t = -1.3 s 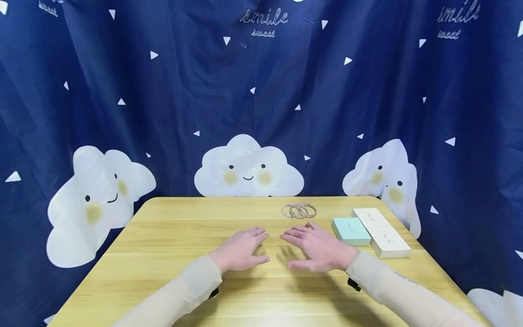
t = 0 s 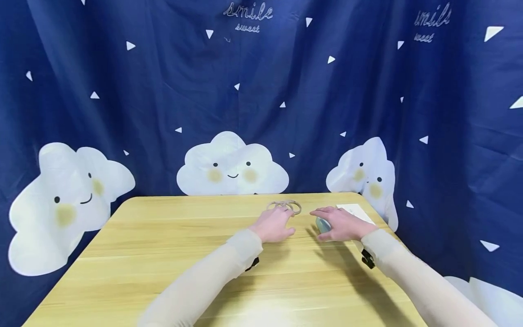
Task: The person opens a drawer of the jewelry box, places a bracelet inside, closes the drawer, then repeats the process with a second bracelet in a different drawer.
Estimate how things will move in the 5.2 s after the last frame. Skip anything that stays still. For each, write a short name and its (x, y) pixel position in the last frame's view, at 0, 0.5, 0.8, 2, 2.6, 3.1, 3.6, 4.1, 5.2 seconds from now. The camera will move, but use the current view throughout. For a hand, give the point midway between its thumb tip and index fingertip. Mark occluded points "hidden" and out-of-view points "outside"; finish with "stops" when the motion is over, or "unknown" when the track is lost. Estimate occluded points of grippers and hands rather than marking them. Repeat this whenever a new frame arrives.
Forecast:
mint green jewelry box with sliding drawer: (324, 226) (324, 226) (324, 226) (349, 224) (346, 225) (347, 224) (345, 225) (338, 225) (306, 231)
left hand: (294, 223) (309, 224) (315, 226) (328, 227) (327, 227) (327, 227) (323, 226) (313, 225) (283, 227)
right hand: (313, 227) (323, 225) (327, 225) (333, 225) (333, 225) (332, 226) (328, 226) (318, 225) (286, 227)

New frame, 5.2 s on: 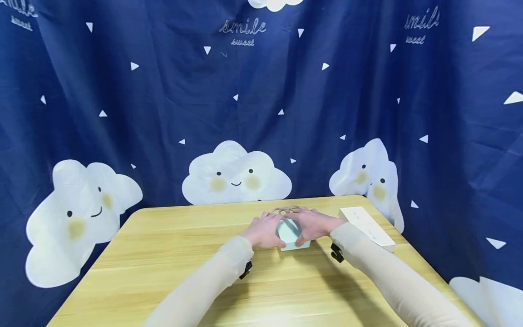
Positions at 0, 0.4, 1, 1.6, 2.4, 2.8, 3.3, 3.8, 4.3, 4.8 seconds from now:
mint green jewelry box with sliding drawer: (292, 233) (281, 236) (267, 241) (258, 245) (249, 250) (244, 252) stops
left hand: (285, 232) (273, 236) (259, 241) (250, 244) (240, 250) (236, 251) (232, 253) stops
right hand: (287, 232) (277, 235) (264, 240) (254, 243) (245, 249) (240, 251) (237, 253) (237, 253) (241, 252) (243, 252)

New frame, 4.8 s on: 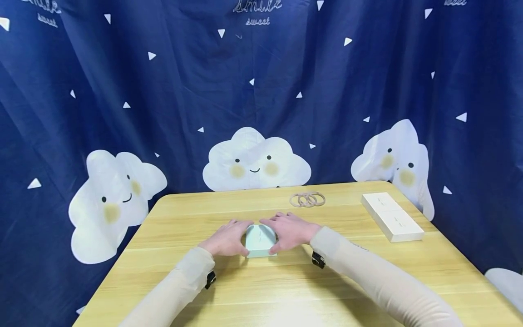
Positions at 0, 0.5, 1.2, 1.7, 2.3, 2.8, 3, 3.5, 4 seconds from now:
left hand: (250, 238) (257, 241) (262, 223) (266, 224) stops
right hand: (262, 238) (264, 237) (269, 234) (274, 234) (277, 235) (279, 236) (278, 239) (275, 241) (274, 240)

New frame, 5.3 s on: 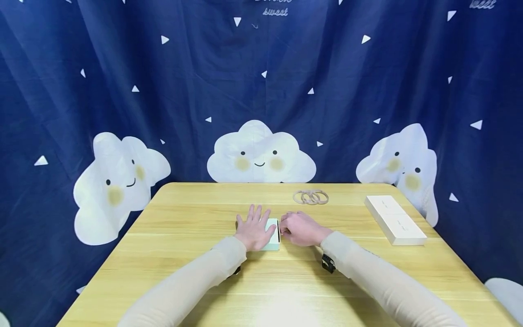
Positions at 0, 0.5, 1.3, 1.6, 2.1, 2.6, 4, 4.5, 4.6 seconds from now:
right hand: (285, 236) (288, 237) (298, 236) (300, 235) (302, 236) (302, 236) (305, 219) (305, 202) (306, 201)

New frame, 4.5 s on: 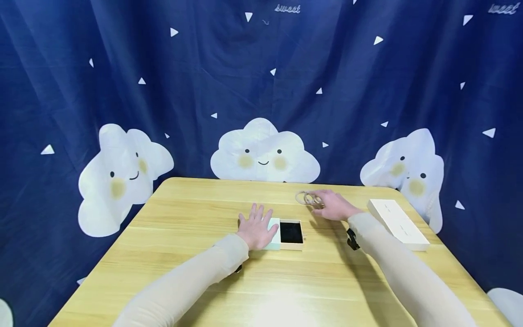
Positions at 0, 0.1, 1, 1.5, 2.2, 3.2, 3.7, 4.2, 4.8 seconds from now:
right hand: (309, 202) (310, 202) (316, 196) stops

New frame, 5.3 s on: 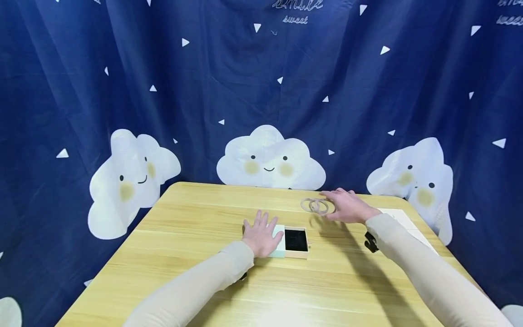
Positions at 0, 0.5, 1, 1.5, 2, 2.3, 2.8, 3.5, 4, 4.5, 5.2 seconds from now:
silver bangle bracelet: (325, 207) (320, 211) (317, 216) (311, 220) (303, 227) (300, 231) (298, 236) stops
right hand: (321, 206) (316, 211) (312, 214) (306, 219) (299, 227) (295, 230) (293, 234) (287, 238) (285, 239) (286, 240) (291, 239)

